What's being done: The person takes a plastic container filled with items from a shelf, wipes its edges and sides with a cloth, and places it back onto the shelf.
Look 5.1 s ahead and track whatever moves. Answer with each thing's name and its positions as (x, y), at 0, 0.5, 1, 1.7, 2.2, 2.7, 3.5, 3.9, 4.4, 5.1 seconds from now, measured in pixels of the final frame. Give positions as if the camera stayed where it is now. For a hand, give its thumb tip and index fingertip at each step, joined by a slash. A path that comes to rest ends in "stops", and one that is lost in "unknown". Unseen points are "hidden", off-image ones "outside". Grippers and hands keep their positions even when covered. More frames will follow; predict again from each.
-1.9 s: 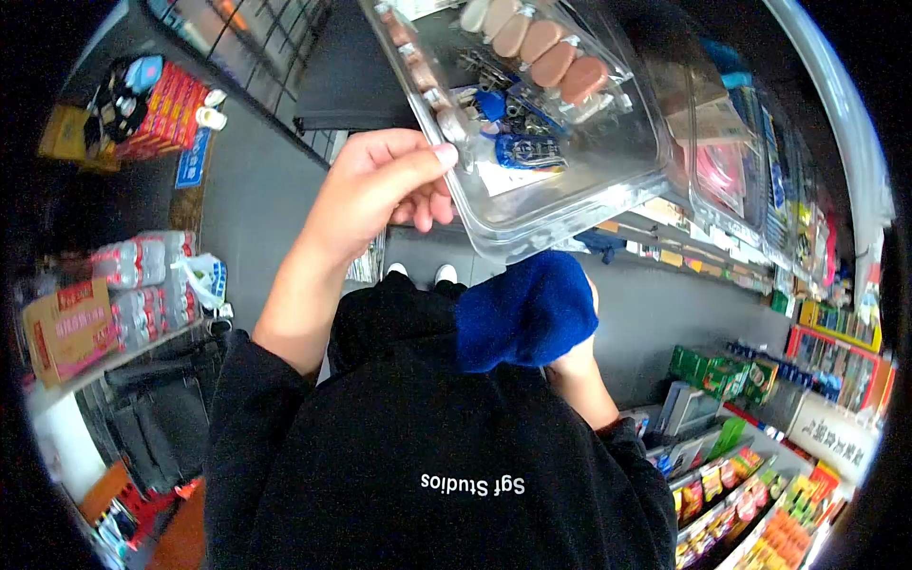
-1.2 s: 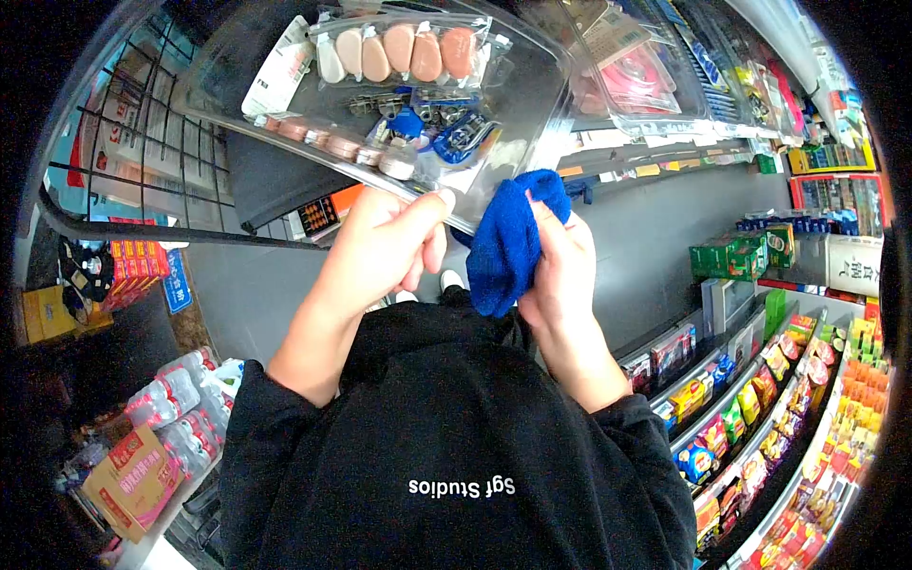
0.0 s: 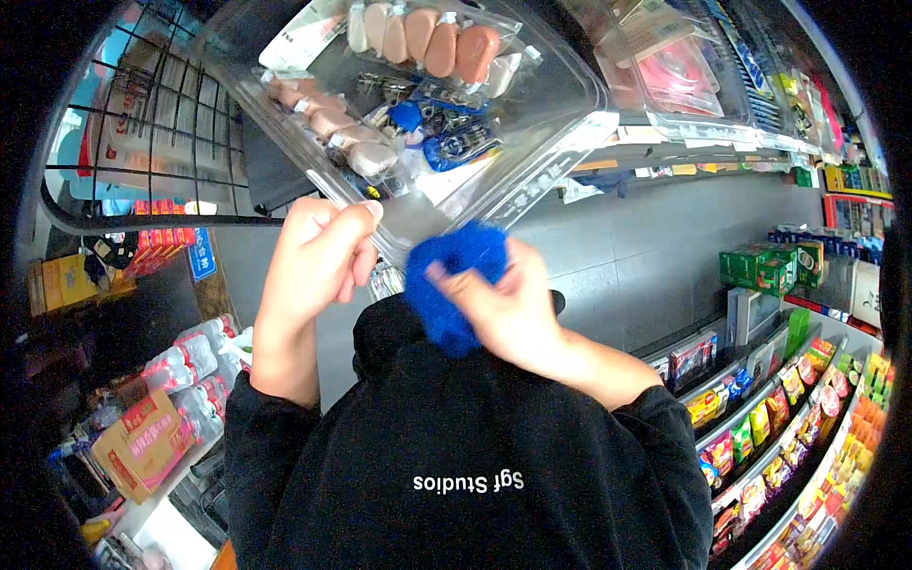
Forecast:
clear plastic container of small goods: (406, 107) (393, 114) (390, 121) (391, 128) (390, 126) (392, 123) (385, 122) (379, 124) (357, 113) (363, 105)
blue cloth: (453, 278) (554, 207) (550, 248) (479, 264) (578, 177) (570, 177) (582, 129) (511, 233) (504, 273) (600, 161)
left hand: (375, 203)/(362, 273) (363, 213)/(337, 279) (345, 223)/(331, 285) (359, 233)/(347, 293) (357, 234)/(344, 291) (354, 230)/(342, 291) (367, 223)/(362, 286) (398, 213)/(402, 282) (388, 200)/(411, 267) (167, 229)/(212, 230)
right hand: (429, 265)/(425, 258) (550, 178)/(538, 172) (541, 249)/(536, 214) (477, 236)/(470, 240) (599, 129)/(588, 144) (597, 130)/(577, 124) (596, 78)/(580, 79) (536, 186)/(517, 168) (526, 237)/(516, 217) (642, 107)/(620, 110)

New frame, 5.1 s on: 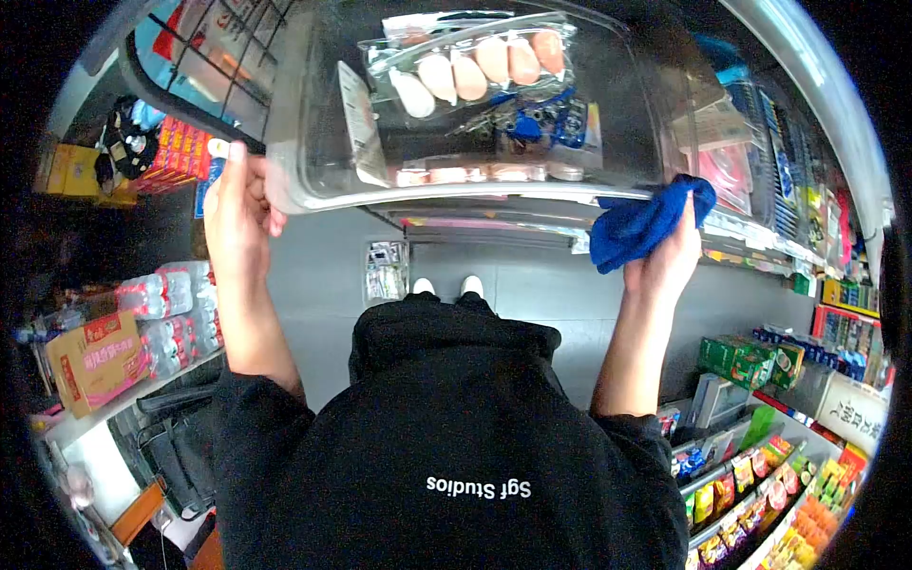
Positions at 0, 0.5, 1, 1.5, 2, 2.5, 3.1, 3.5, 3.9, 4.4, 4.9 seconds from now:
clear plastic container of small goods: (477, 107) (463, 103) (487, 109) (487, 101) (476, 95) (482, 101) (495, 104) (481, 106) (478, 117) (474, 125) (487, 122)
blue cloth: (641, 225) (628, 211) (481, 241) (599, 206) (627, 202) (482, 245) (627, 232) (623, 221) (632, 222) (608, 234) (533, 248)
left hand: (229, 143)/(272, 164) (263, 149)/(307, 178) (248, 169)/(325, 202) (229, 172)/(303, 182) (267, 228)/(334, 231) (468, 260)/(461, 233) (326, 238)/(353, 221) (465, 170)/(522, 209) (464, 194)/(499, 191) (454, 216)/(514, 251) (447, 205)/(496, 251)
right hand: (690, 191)/(671, 188) (670, 175)/(658, 173) (470, 202)/(461, 198) (642, 165)/(620, 163) (663, 163)/(646, 161) (471, 226)/(468, 194) (681, 206)/(661, 185) (672, 179)/(653, 168) (683, 182)/(669, 179) (650, 186)/(639, 185) (549, 194)/(537, 192)

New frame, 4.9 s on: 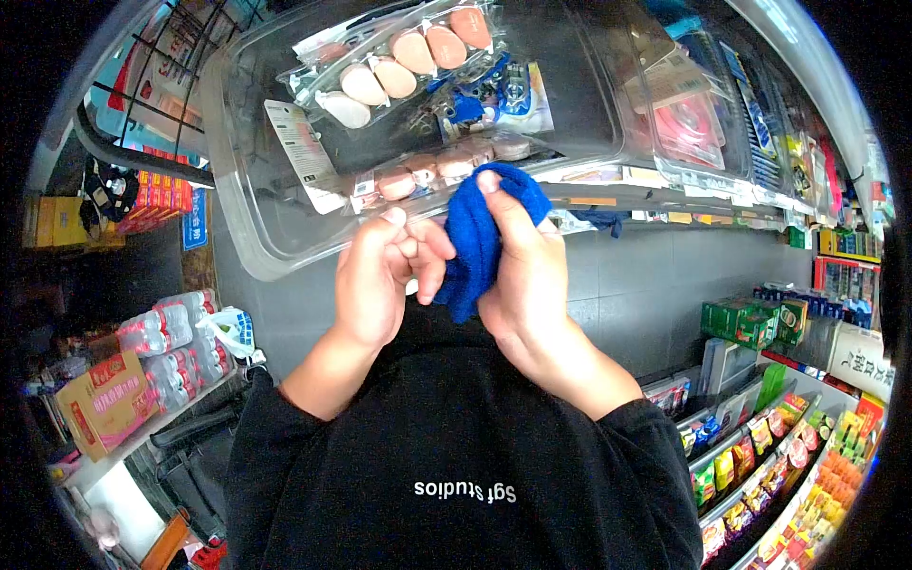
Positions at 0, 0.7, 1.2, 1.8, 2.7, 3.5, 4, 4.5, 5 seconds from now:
clear plastic container of small goods: (413, 117) (411, 103) (418, 100) (416, 101) (407, 102) (408, 102) (411, 96) (416, 114) (417, 116)
blue cloth: (479, 235) (539, 197) (596, 174) (586, 181) (594, 196) (582, 208) (697, 243) (510, 249) (469, 223)
left hand: (384, 206)/(444, 244) (380, 175)/(405, 207) (365, 181)/(408, 172) (354, 180)/(400, 170) (326, 184)/(376, 171) (328, 176)/(380, 175) (306, 161)/(300, 229) (340, 151)/(382, 214) (446, 175)/(454, 233)
right hand: (487, 178)/(476, 178) (566, 141)/(554, 145) (637, 141)/(629, 140) (627, 145)/(618, 142) (625, 171)/(614, 165) (626, 175)/(608, 176) (716, 252)/(723, 224) (541, 273)/(532, 226) (503, 242)/(492, 194)

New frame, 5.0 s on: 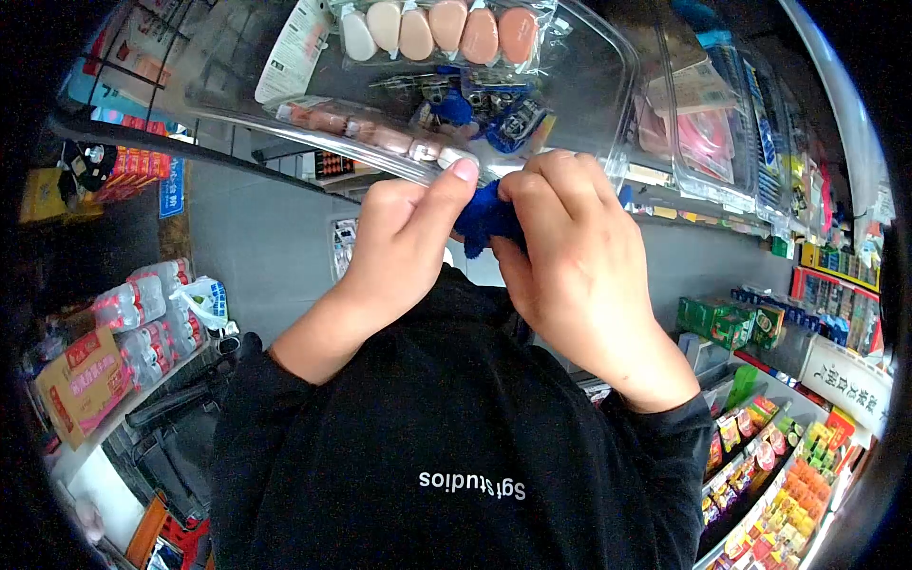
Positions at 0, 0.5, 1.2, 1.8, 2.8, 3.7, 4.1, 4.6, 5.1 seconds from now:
clear plastic container of small goods: (428, 88) (438, 96) (439, 99) (437, 105) (435, 81) (435, 81) (433, 82) (429, 79) (419, 80)
blue cloth: (487, 217) (520, 248) (566, 194) (613, 119) (639, 249) (574, 265) (516, 172) (672, 253) (588, 189)
left hand: (468, 161)/(467, 224) (445, 161)/(476, 200) (438, 157)/(451, 196) (380, 121)/(396, 174) (343, 135)/(307, 146) (554, 291)/(554, 260) (469, 191)/(501, 217) (426, 174)/(478, 220) (527, 184)/(561, 214)
right hand: (520, 239)/(518, 188) (539, 262)/(559, 236) (571, 193)/(593, 176) (619, 115)/(639, 105) (700, 265)/(663, 207) (561, 293)/(581, 219) (482, 216)/(489, 152) (685, 224)/(700, 223) (572, 183)/(569, 149)

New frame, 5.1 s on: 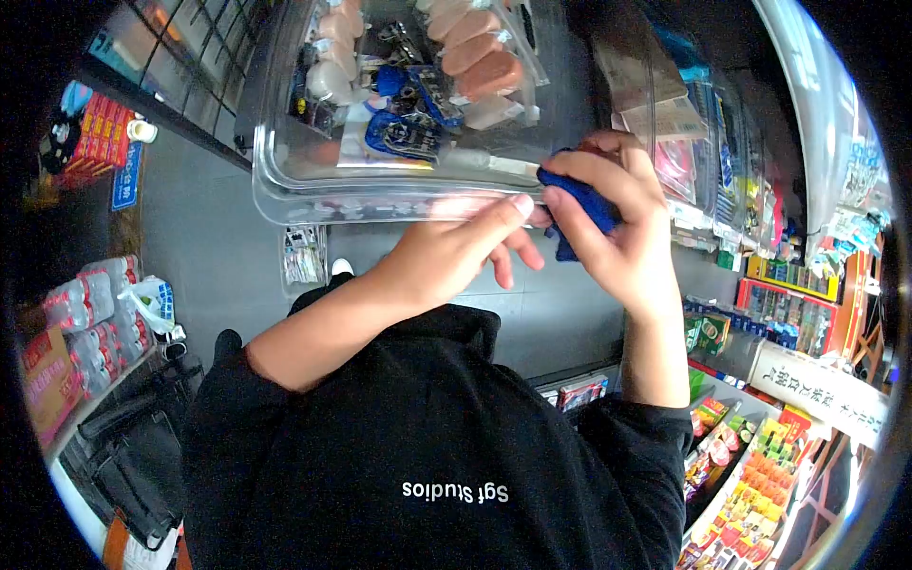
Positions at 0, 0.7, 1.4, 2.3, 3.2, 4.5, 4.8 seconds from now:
clear plastic container of small goods: (413, 83) (430, 82) (440, 80) (453, 88) (438, 107) (427, 154) (421, 154)
blue cloth: (579, 204) (582, 109) (585, 164) (604, 123) (633, 128) (419, 286) (504, 268)
left hand: (523, 195)/(545, 224) (534, 226)/(553, 231) (521, 229)/(543, 237) (504, 246)/(534, 254) (509, 272)/(532, 267) (528, 336)/(534, 317) (545, 320)/(549, 302)
right hand: (563, 197)/(566, 166) (584, 120)/(574, 107) (576, 158)/(570, 144) (596, 106)/(595, 88) (625, 107)/(623, 75) (451, 306)/(441, 271) (539, 271)/(524, 250)

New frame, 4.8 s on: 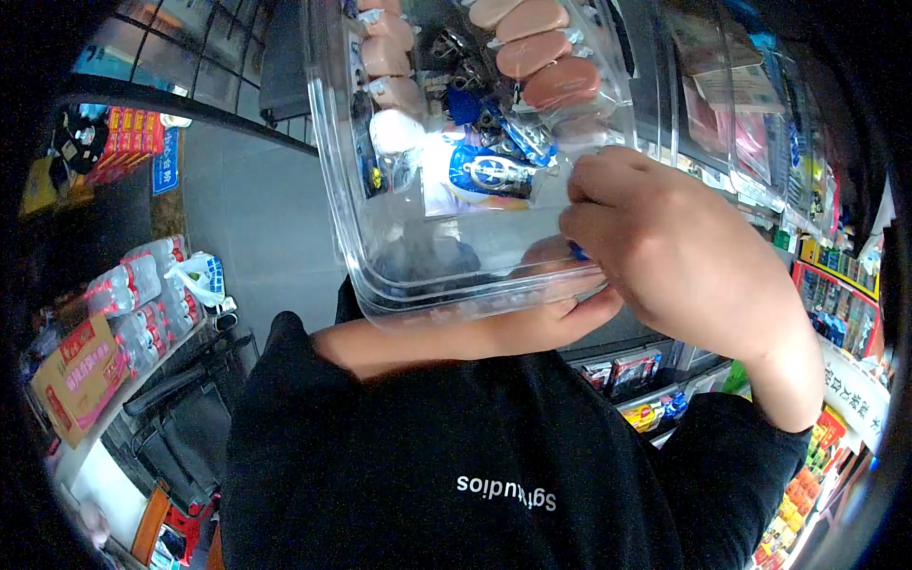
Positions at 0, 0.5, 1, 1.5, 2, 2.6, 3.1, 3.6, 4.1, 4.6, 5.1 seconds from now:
clear plastic container of small goods: (477, 117) (494, 111) (500, 62) (512, 25) (497, 21) outside outside outside outside outside (504, 38)
blue cloth: (577, 251) (398, 273) (401, 135) (639, 97) (615, 178) (416, 228) (386, 101) (557, 143) (669, 92) (676, 52) (681, 36)
left hand: (615, 305)/(621, 286) (604, 320)/(612, 296) (627, 281)/(635, 253) (668, 203)/(677, 142) (548, 264)/(564, 220) (493, 245)/(503, 175) (546, 252)/(579, 220) (655, 227)/(654, 198) (331, 118)/(313, 76) outside (434, 123)/(296, 34)
right hand: (616, 256)/(601, 231) (411, 298)/(427, 262) (365, 119)/(385, 92) (710, 113)/outside (656, 175)/(726, 227) (504, 274)/(425, 223) (444, 121)/(381, 47) (592, 157)/(567, 103) (693, 113)/(682, 71) (681, 68)/(682, 33) (679, 56)/(681, 21)

